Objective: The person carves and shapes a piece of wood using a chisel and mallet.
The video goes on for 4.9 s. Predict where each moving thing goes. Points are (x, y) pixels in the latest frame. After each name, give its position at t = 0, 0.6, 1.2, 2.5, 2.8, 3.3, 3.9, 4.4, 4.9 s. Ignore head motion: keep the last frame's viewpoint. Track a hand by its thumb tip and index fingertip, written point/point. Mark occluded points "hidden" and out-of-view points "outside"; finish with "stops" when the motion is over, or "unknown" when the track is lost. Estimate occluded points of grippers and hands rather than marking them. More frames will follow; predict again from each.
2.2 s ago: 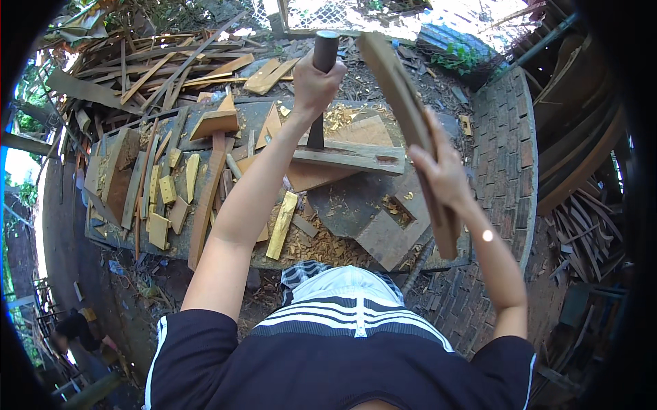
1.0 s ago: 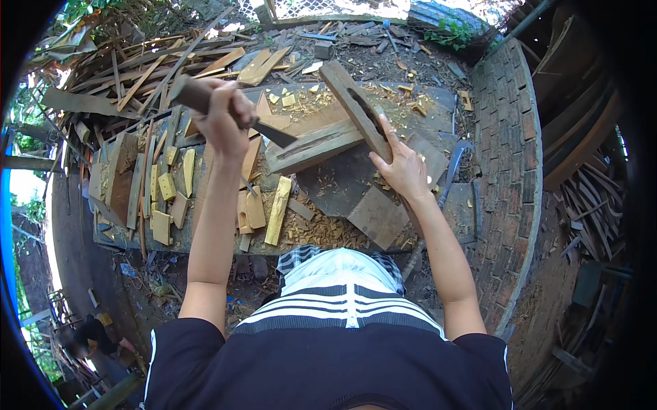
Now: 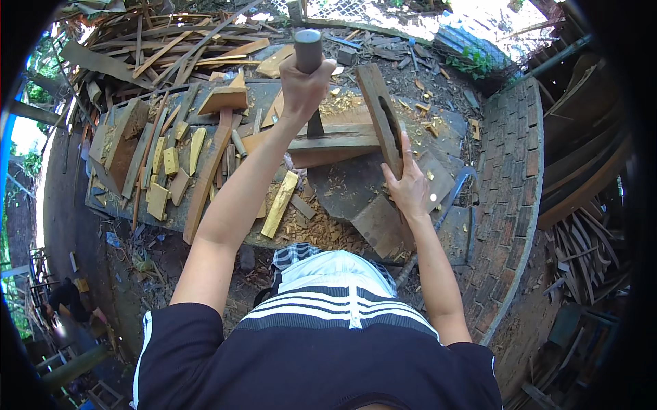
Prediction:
wide chisel with dark round handle: (311, 86) (311, 85) (317, 89) (250, 105) (281, 93) (297, 86) (307, 92) (314, 91) (325, 84)
long slotted wooden beam (mallet): (390, 149) (402, 152) (431, 79) (390, 152) (387, 153) (414, 104) (391, 86) (398, 155) (395, 156)
left hand: (330, 62)/(325, 68) (331, 65)/(325, 70) (340, 71)/(332, 73) (229, 71)/(229, 88) (295, 65)/(288, 70) (316, 59)/(309, 64) (330, 72)/(321, 75) (340, 81)/(332, 79) (344, 58)/(336, 62)
right hand: (386, 168)/(408, 132) (393, 154)/(411, 116) (380, 61)/outside (381, 165)/(401, 127) (380, 166)/(400, 128) (399, 90)/(418, 38) (380, 107)/(374, 38) (390, 166)/(408, 129) (386, 167)/(407, 130)

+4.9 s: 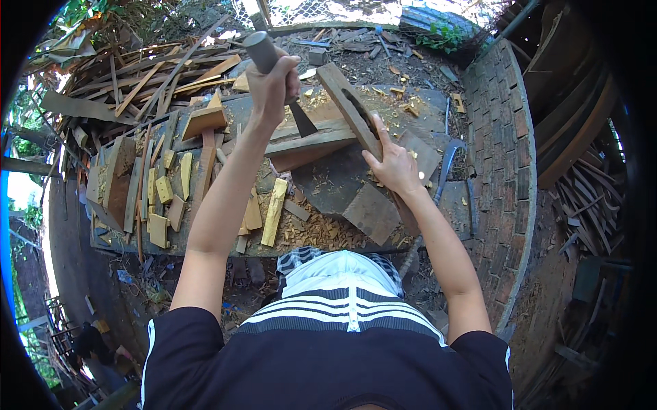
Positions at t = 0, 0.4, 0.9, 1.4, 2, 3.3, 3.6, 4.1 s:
wide chisel with dark round handle: (283, 86) (302, 84) (299, 84) (309, 93) (340, 167) (229, 137) (240, 118) (263, 110)
long slotted wooden beam (mallet): (373, 141) (370, 142) (422, 62) (367, 75) (373, 150) (370, 149) stops
left hand: (296, 58)/(290, 63) (322, 59)/(314, 64) (320, 60)/(313, 64) (334, 74)/(326, 77) (365, 168)/(357, 167) (176, 130)/(192, 136) (229, 106)/(215, 98) (269, 76)/(261, 89)
right hand: (366, 155)/(379, 114) (363, 157)/(377, 115) (400, 48)/outside (365, 98)/(362, 36) (369, 163)/(384, 123) stops

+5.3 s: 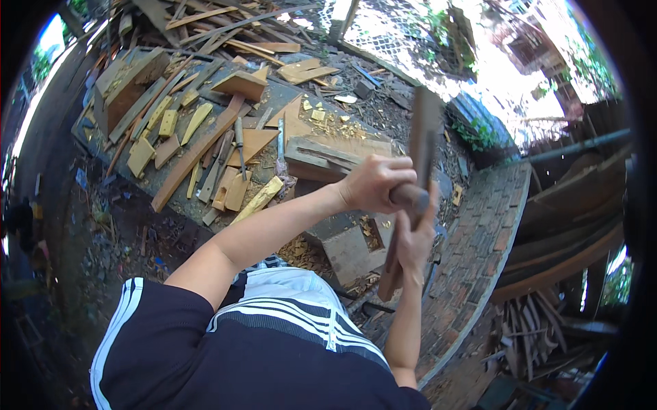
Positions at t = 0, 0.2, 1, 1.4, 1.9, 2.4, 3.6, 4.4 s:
wide chisel with dark round handle: (378, 183) (377, 197) (357, 183) (369, 183) (313, 89) (322, 129) (386, 124) (378, 116)
long slotted wooden beam (mallet): (414, 195) (529, 260) (402, 230) (437, 229) (396, 203) (401, 215) (390, 228) (390, 227)
grey wood workpiece with carved groove: (334, 161) (334, 161) (334, 161) (334, 161) (334, 161) (338, 153) (367, 175) (367, 175)
left hand: (406, 202)/(407, 185) (399, 221)/(401, 205) (388, 215)/(393, 199) (390, 206)/(394, 186) (357, 65)/(347, 76) (350, 155)/(331, 138) (432, 110)/(412, 111) (413, 89)/(398, 86)
right hand: (403, 213)/(441, 187) (447, 265)/(492, 237) (386, 293)/(433, 265) (391, 275)/(443, 250) (383, 223)/(416, 199) (388, 236)/(417, 217) (378, 243)/(411, 224) (378, 244)/(410, 223)

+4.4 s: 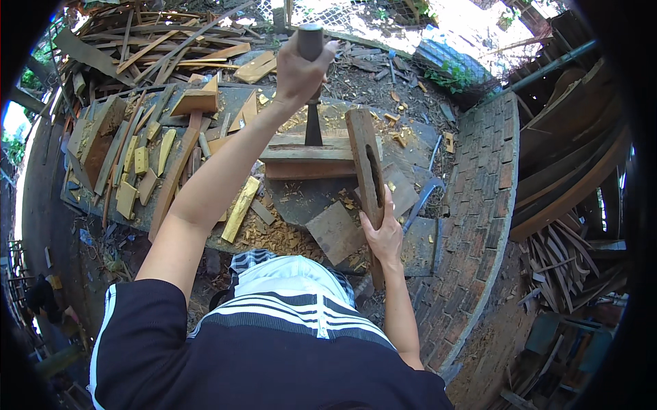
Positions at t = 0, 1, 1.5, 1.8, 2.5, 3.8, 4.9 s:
wide chisel with dark round handle: (312, 87) (321, 90) (321, 95) (324, 96) (326, 92) (310, 93) (285, 95)
long slotted wooden beam (mallet): (371, 195) (438, 92) (412, 79) (413, 84) (379, 181) (378, 180) (405, 169)
left hand: (338, 47)/(323, 51) (343, 57)/(335, 52) (346, 60)/(340, 49) (349, 62)/(342, 55) (353, 62)/(343, 61) (334, 56)/(322, 62) (296, 58)/(285, 64)
right hand: (363, 215)/(390, 185) (417, 101)/(451, 55) (389, 77)/(402, 29) (398, 82)/(412, 36) (370, 191)/(395, 160) (369, 188)/(395, 161) (393, 165)/(419, 144)

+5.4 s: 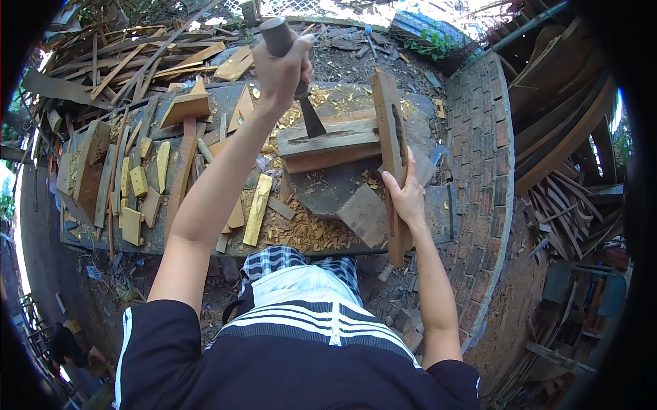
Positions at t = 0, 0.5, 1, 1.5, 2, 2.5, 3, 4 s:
wide chisel with dark round handle: (295, 80) (315, 79) (325, 76) (330, 81) (319, 82) (290, 85) (296, 77) (277, 95)
long slotted wooden beam (mallet): (394, 164) (393, 162) (463, 95) (449, 74) (446, 102) (387, 157) stops
left hand: (310, 38)/(299, 44) (339, 39)/(329, 49) (344, 43)/(332, 46) (354, 52)/(348, 45) (341, 48)/(331, 50) (292, 41)/(283, 49) (311, 39)/(300, 41) (292, 48)/(279, 63)
right hand: (386, 174)/(411, 146) (385, 175)/(411, 146) (450, 65)/(458, 29) (411, 40)/outside (427, 100)/(437, 59) (379, 169)/(405, 138) stops

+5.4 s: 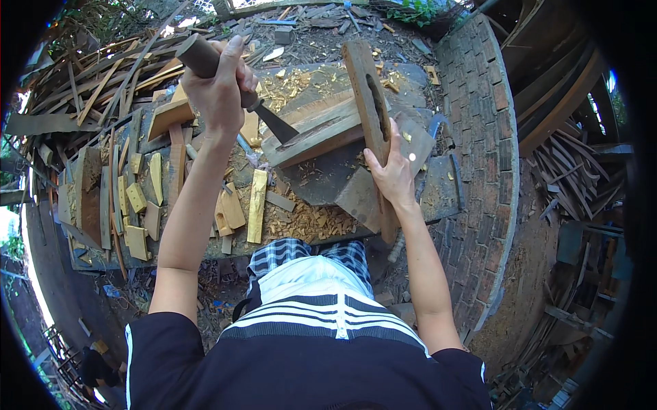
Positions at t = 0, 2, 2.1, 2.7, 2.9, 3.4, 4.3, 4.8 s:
wide chisel with dark round handle: (242, 94) (278, 102) (277, 99) (261, 85) (288, 81) (257, 82) (287, 78) (292, 74)
long slotted wooden beam (mallet): (377, 136) (356, 89) (361, 85) (382, 139) (382, 140) (375, 139) stops
left hand: (243, 40)/(232, 61) (306, 54)/(287, 44) (306, 55)/(286, 45) (268, 29)/(258, 41) (317, 33)/(298, 39) (307, 49)/(287, 59) (310, 28)/(298, 40) (319, 23)/(307, 40)
right hand: (369, 152)/(396, 117) (366, 113)/(362, 15) (363, 122)/(358, 34) (376, 153)/(393, 122) (378, 151)/(394, 121) (370, 154)/(393, 120) stops

